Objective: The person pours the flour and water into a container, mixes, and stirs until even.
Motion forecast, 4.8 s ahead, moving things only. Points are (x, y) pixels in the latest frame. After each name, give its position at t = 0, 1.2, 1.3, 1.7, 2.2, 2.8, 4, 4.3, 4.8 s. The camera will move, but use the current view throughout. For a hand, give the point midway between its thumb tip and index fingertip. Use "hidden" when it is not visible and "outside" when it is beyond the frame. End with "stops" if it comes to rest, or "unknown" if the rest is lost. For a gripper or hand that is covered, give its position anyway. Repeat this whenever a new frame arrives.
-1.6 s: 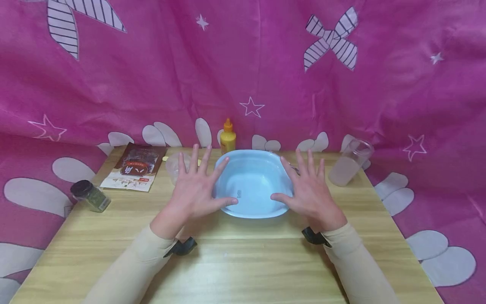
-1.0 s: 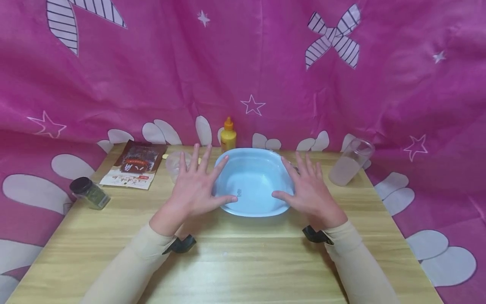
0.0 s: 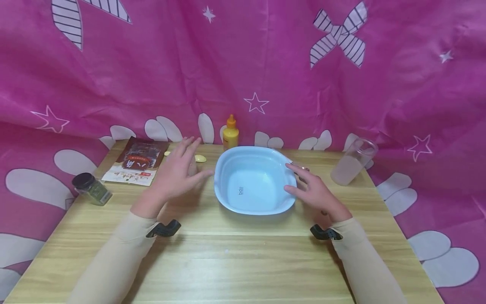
small clear plastic tub of flour: hidden (183, 165) (183, 166) (183, 165) (183, 164) (185, 160) (202, 151) (211, 150) (225, 155)
left hand: (200, 155) (174, 153) (174, 154) (176, 156) (178, 161) (180, 157) (200, 151) (207, 150) (220, 152)

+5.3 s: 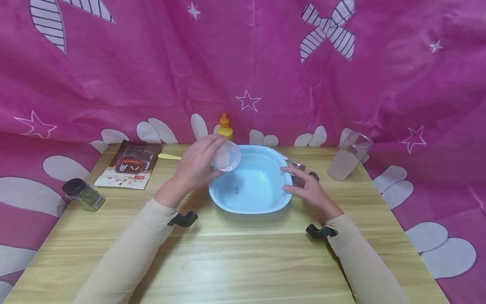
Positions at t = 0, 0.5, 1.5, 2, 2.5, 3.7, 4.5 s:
small clear plastic tub of flour: (226, 157) (232, 158) (238, 159) (240, 160) (241, 158) stops
left hand: (220, 155) (229, 157) (237, 157) (240, 157) stops

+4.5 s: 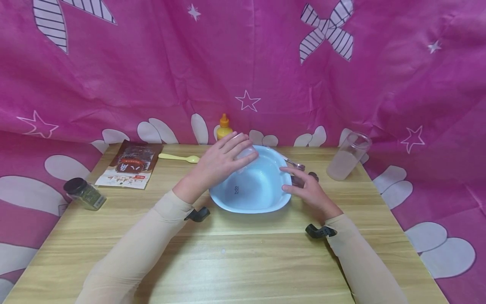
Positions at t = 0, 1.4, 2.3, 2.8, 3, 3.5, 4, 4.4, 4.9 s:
small clear plastic tub of flour: (243, 157) (244, 157) (237, 157) (228, 154) (222, 152) (204, 146) (186, 150) (178, 156) (175, 162)
left hand: (241, 157) (243, 158) (236, 156) (224, 151) (217, 149) (201, 145) (183, 149) (174, 152) (169, 157)

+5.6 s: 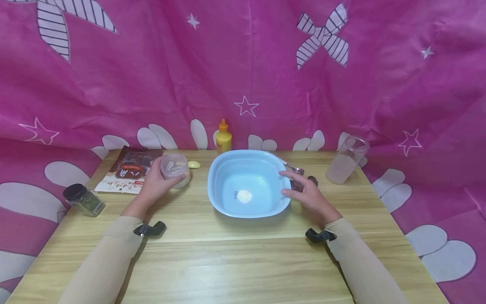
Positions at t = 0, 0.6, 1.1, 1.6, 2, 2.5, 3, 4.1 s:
left hand: (169, 166) (165, 161) (166, 155) (176, 155) (189, 160) (206, 174) (208, 178) (210, 179)
right hand: (276, 182) (276, 182) (278, 181) (287, 172) (297, 167) (311, 161) (328, 159) (353, 158)

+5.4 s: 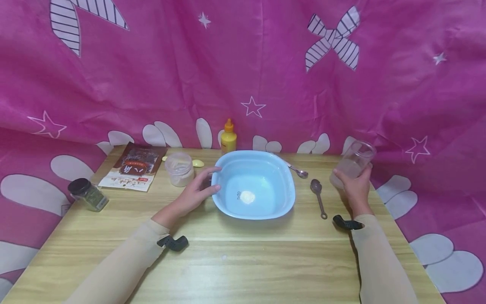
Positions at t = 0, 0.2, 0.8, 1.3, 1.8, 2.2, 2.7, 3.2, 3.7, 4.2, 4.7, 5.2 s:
tall clear plastic water cup: (352, 165) (352, 164) (351, 163) (344, 159) (331, 157) (320, 159) (308, 161) (297, 164) (293, 167) (293, 170) stops
right hand: (348, 164) (346, 165) (344, 165) (337, 161) (325, 161) (315, 163) (308, 167) (301, 169) (300, 169) (300, 173) stops

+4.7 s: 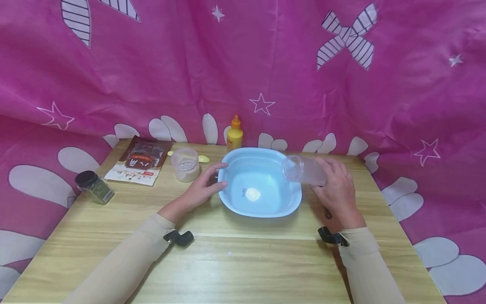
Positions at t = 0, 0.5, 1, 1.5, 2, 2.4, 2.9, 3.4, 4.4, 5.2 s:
tall clear plastic water cup: (305, 171) (304, 172) (304, 172) (304, 172) (304, 172) (304, 171) (307, 169) (313, 165) (337, 160) (353, 165)
right hand: (310, 172) (311, 172) (311, 172) (312, 172) (312, 172) (312, 172) (311, 171) (313, 169) (333, 165) (346, 166)

